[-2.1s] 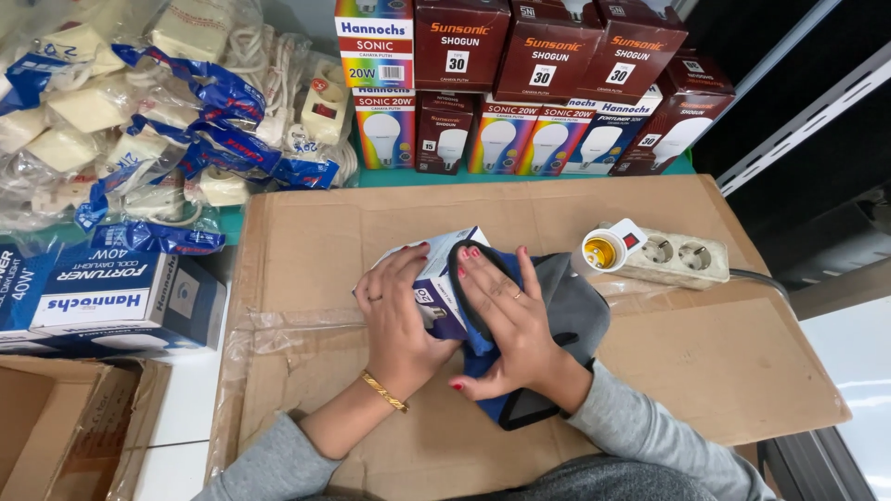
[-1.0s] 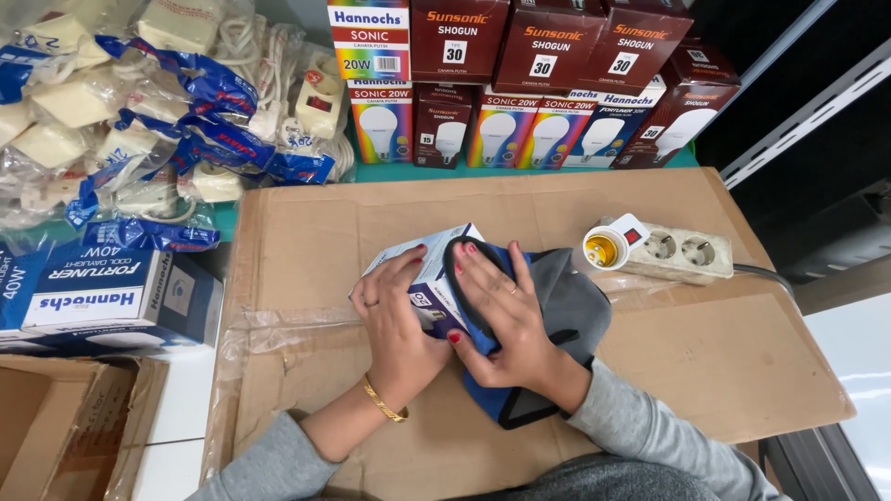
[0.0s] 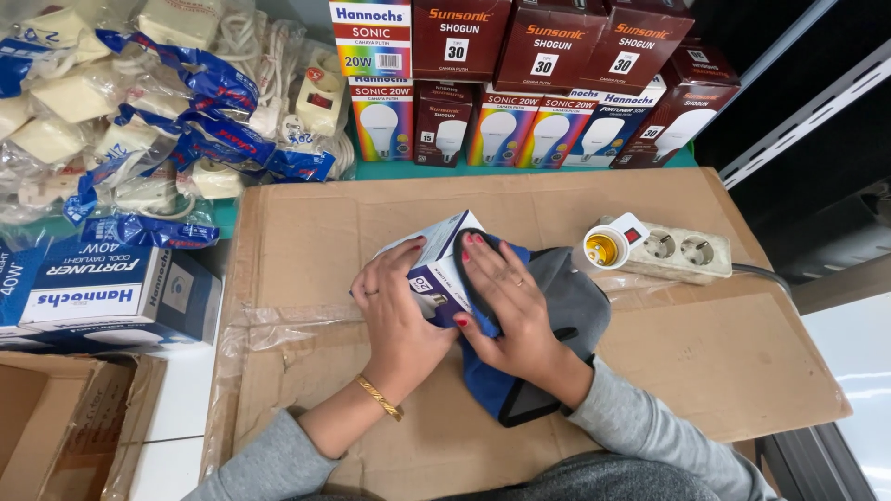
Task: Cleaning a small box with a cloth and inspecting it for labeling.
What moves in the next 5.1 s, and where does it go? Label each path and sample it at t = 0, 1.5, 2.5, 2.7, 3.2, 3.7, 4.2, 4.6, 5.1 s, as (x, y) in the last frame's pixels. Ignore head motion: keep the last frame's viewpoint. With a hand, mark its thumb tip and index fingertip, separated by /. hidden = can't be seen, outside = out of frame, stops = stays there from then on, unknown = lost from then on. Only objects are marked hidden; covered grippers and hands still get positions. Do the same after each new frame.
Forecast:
left hand: (469, 299)/(421, 250) (459, 302)/(415, 245) (466, 290)/(403, 242) (477, 295)/(403, 243) (459, 293)/(405, 249) (467, 296)/(405, 247) (478, 313)/(436, 253) (469, 308)/(431, 251) (457, 298)/(408, 239)
right hand: (452, 316)/(460, 258) (451, 312)/(461, 261) (442, 304)/(472, 238) (448, 311)/(485, 230) (457, 326)/(450, 311) (443, 312)/(475, 239) (455, 342)/(492, 227) (474, 323)/(491, 229) (488, 308)/(493, 244)

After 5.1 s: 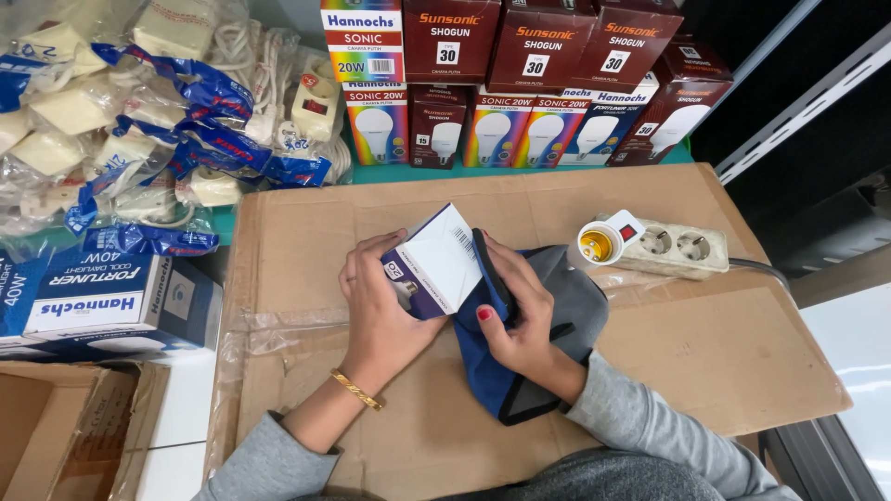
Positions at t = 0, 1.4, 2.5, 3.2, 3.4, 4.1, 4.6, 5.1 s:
blue and white Sunsonic bulb box: (433, 262) (417, 250) (433, 254) (433, 252) (439, 247) (427, 245) (426, 235) (423, 233)
left hand: (450, 298)/(400, 241) (439, 285)/(381, 239) (443, 312)/(425, 244) (450, 309)/(425, 246) (430, 316)/(426, 243) (431, 295)/(391, 225) (418, 294)/(368, 204) (413, 291)/(362, 200)
right hand: (480, 307)/(484, 244) (432, 361)/(442, 292) (422, 343)/(441, 268) (431, 338)/(434, 288) (426, 344)/(423, 299) (462, 315)/(443, 315) (479, 283)/(454, 279) (487, 272)/(461, 261)

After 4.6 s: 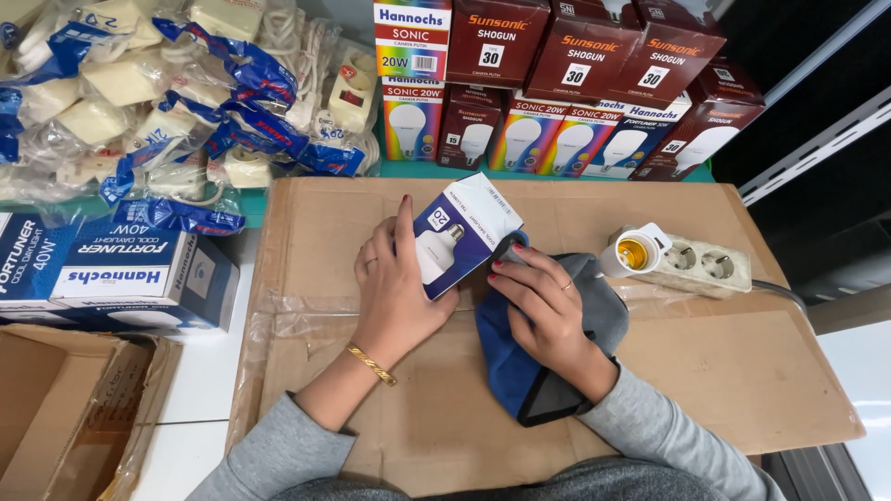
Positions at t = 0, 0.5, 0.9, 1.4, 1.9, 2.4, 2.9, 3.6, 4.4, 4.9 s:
blue and white Sunsonic bulb box: (461, 234) (458, 232) (437, 218) (446, 243) (449, 251) (452, 255) (455, 262) (462, 264) stops
left hand: (447, 291)/(407, 198) (442, 288)/(401, 194) (451, 252)/(371, 208) (464, 268)/(432, 222) (457, 294)/(449, 219) (485, 290)/(403, 213) (475, 290)/(417, 224) (489, 298)/(432, 247) stops
right hand: (513, 285)/(489, 279) (521, 275)/(497, 262) (507, 275)/(482, 260) (527, 277)/(502, 271) (529, 278)/(504, 247) (534, 286)/(511, 276) (523, 324)/(503, 278) (485, 374)/(462, 326) (507, 360)/(478, 311) (496, 373)/(476, 310)

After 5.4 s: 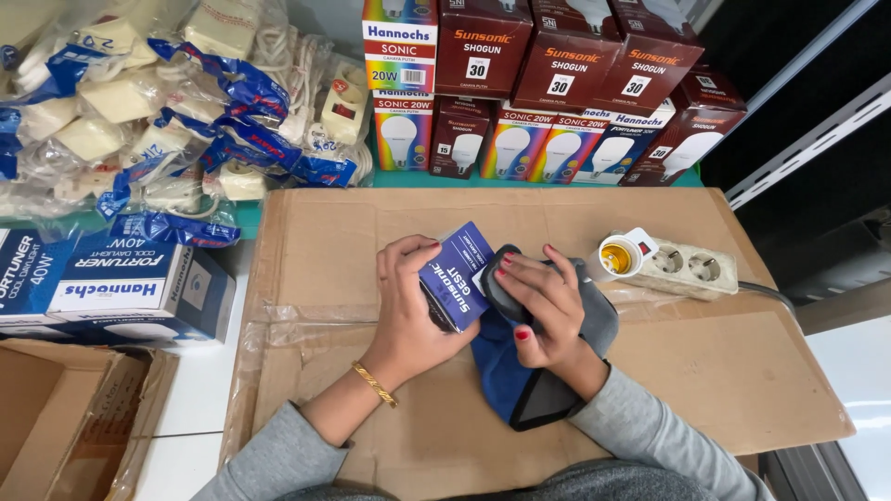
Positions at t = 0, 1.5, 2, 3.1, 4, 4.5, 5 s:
blue and white Sunsonic bulb box: (455, 276) (429, 289) (439, 282) stops
left hand: (475, 306)/(442, 249) (366, 275)/(424, 228) (406, 270)/(436, 213) (408, 282)/(438, 215) (416, 284)/(448, 217) (416, 282)/(445, 218) (409, 270)/(442, 220)
right hand: (523, 336)/(495, 279) (474, 354)/(445, 330) (478, 351)/(459, 308) (497, 315)/(469, 280) (508, 305)/(477, 270) (493, 330)/(455, 304) (489, 341)/(445, 321)

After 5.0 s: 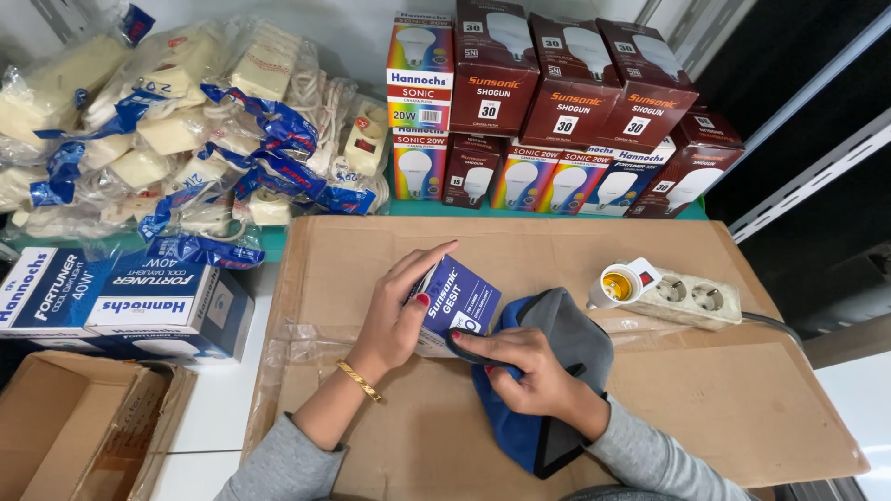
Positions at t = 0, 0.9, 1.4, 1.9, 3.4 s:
blue and white Sunsonic bulb box: (454, 303) (465, 315) (476, 322) (454, 311) (455, 302)
left hand: (425, 289)/(456, 244) (446, 302)/(470, 254) (460, 315)/(486, 263) (447, 312)/(448, 241) (468, 341)/(449, 270)
right hand: (497, 360)/(456, 340) (509, 323)/(483, 299) (470, 385)/(420, 383) (540, 352)/(517, 328) (498, 336)/(476, 320)

